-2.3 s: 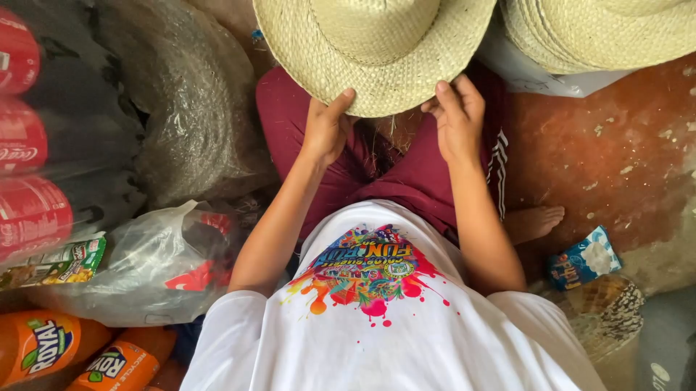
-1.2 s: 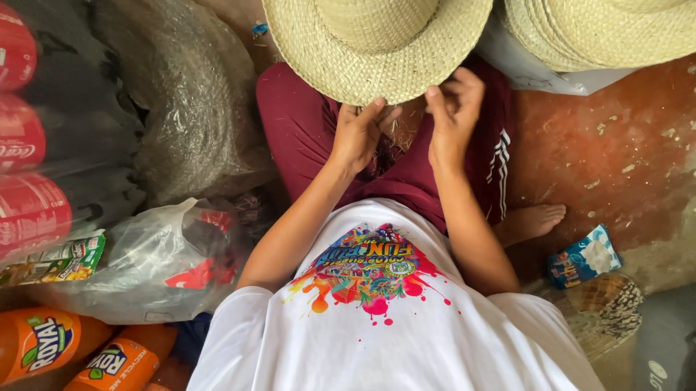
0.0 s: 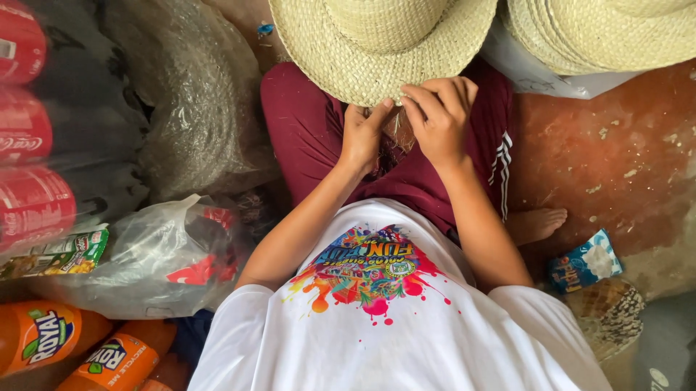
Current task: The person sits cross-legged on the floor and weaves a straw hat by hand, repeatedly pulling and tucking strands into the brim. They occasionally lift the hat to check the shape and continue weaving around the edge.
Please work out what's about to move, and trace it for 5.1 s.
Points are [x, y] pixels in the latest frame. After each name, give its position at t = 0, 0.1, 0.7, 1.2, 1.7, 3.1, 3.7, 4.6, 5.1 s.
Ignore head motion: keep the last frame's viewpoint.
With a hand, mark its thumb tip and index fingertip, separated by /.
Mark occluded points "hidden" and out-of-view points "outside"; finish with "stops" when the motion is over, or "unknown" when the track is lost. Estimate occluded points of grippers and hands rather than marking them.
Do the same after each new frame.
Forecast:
left hand: [393, 96]/[386, 81] [393, 99]/[387, 83] [370, 95]/[364, 79] [385, 98]/[386, 90] [371, 98]/[358, 111] [375, 96]/[368, 83] [371, 93]/[376, 82] [379, 92]/[378, 85] [365, 83]/[358, 66]
right hand: [400, 94]/[403, 90] [396, 92]/[399, 93] [408, 126]/[413, 115] [393, 104]/[396, 95] [444, 80]/[445, 81] [427, 104]/[424, 115] [438, 85]/[434, 91] [405, 131]/[405, 142] [432, 90]/[425, 98]

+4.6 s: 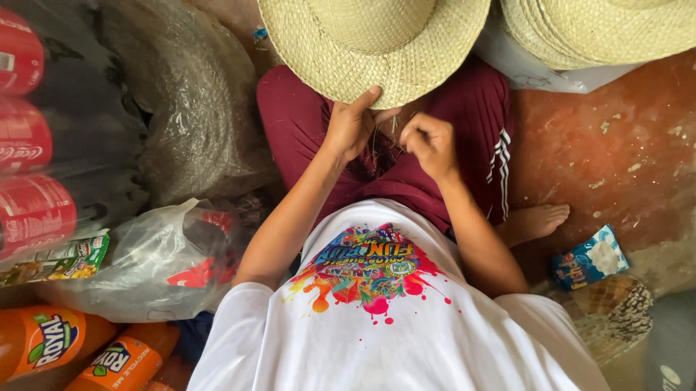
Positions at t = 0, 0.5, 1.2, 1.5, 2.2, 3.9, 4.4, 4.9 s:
woven straw hat: [373, 24] [370, 21] [372, 22] [370, 24] [379, 22] outside outside [633, 15]
woven straw hat: hidden hidden hidden hidden hidden outside [372, 9] [372, 17]
left hand: [376, 93]/[374, 86] [359, 84]/[353, 67] [357, 90]/[355, 74] [360, 91]/[356, 76] [317, 76]/[310, 50] [569, 32]/outside [383, 115]/[389, 99] [377, 110]/[378, 105]
right hand: [401, 131]/[402, 142] [427, 90]/[420, 98] [422, 87]/[423, 80] [392, 106]/[399, 99] [457, 74]/[533, 14] unknown

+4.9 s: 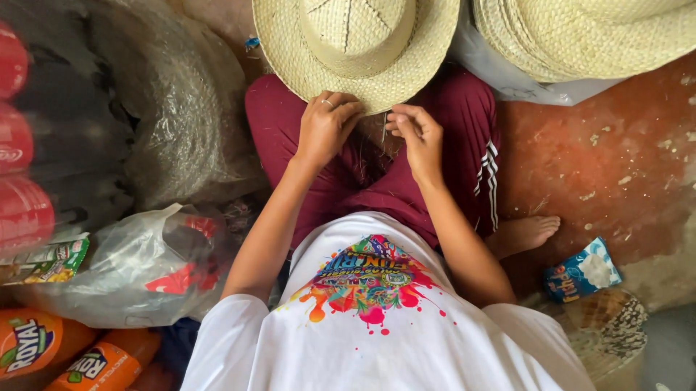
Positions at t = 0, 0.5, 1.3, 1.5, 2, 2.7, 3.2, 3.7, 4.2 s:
woven straw hat: [356, 24] [355, 19] [346, 36] [345, 38] [347, 39] [356, 37] stops
left hand: [362, 115]/[362, 110] [355, 96]/[349, 94] [367, 93]/[355, 79] [367, 94]/[354, 81] [362, 96]/[350, 84] [356, 110]/[357, 92] [346, 103]/[339, 87] [370, 104]/[360, 92] [361, 109]/[347, 90]
right hand: [399, 119]/[394, 110] [391, 116]/[380, 107] [410, 92]/[397, 83] [403, 113]/[394, 115] [371, 150]/[373, 158] [375, 119]/[380, 107] [409, 103]/[410, 93] [412, 98]/[410, 98] [408, 114]/[404, 132]

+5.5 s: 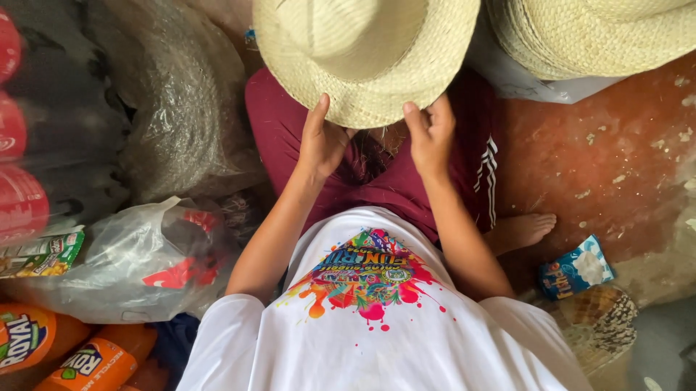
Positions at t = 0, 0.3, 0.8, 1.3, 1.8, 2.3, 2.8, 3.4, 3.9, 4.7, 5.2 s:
woven straw hat: [362, 33] [345, 43] [363, 45] [349, 39] [367, 41] [372, 44] [356, 36] [362, 37] [356, 37] [367, 34] [358, 39]
left hand: [327, 92]/[329, 78] [322, 86]/[300, 73] [305, 89]/[292, 70] [372, 114]/[372, 98] [373, 123]/[367, 95] [369, 121]/[361, 115] [343, 113]/[340, 101] [332, 111]/[323, 114] [307, 100]/[318, 93] [341, 99]/[330, 83] [327, 107]/[317, 86]
right hand: [410, 103]/[419, 84] [386, 129]/[401, 108] [440, 103]/[452, 67] [404, 117]/[440, 88] [397, 94]/[404, 84] [400, 101]/[407, 104] [455, 88]/[481, 70] [450, 90]/[447, 96] [448, 87]/[439, 71] [441, 82]/[459, 63] [465, 73]/[462, 90]

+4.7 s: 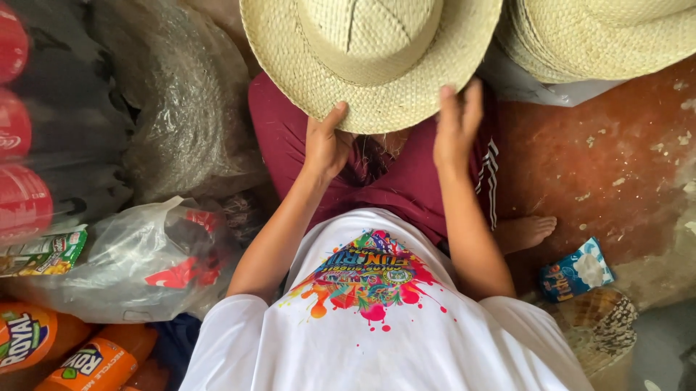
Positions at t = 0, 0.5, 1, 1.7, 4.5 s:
woven straw hat: [370, 35] [361, 40] [361, 48] [367, 46] hidden
left hand: [343, 100]/[332, 83] [329, 107]/[319, 87] [317, 105]/[308, 91] [321, 106]/[310, 92] [532, 49]/outside
right hand: [443, 83]/[461, 64] [467, 74]/[463, 91] [454, 114]/[457, 128] [470, 79]/[465, 86] unknown

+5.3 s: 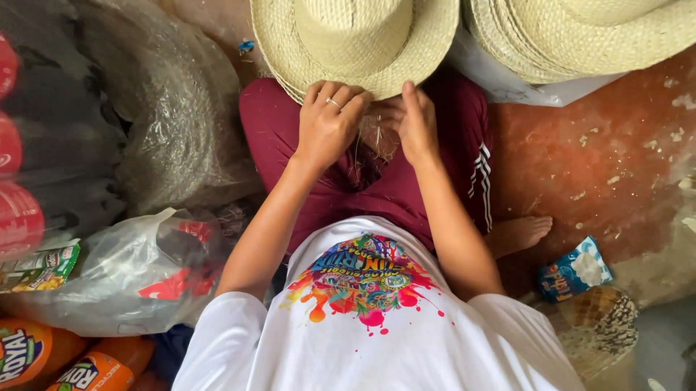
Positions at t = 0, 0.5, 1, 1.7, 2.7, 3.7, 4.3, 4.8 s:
woven straw hat: [355, 24] [342, 39] [343, 44] [338, 44] [351, 45] stops
left hand: [366, 101]/[370, 102] [346, 118]/[339, 92] [343, 117]/[332, 101] [328, 105]/[316, 94] [360, 118]/[355, 109] [360, 125]/[353, 114] [365, 124]/[357, 112] [361, 121]/[350, 107]
right hand: [405, 85]/[391, 86] [392, 110]/[398, 89] [443, 78]/[441, 75] [396, 128]/[393, 128] [382, 118]/[389, 91] [367, 146]/[373, 149] [372, 122]/[377, 122] [390, 121]/[394, 115]

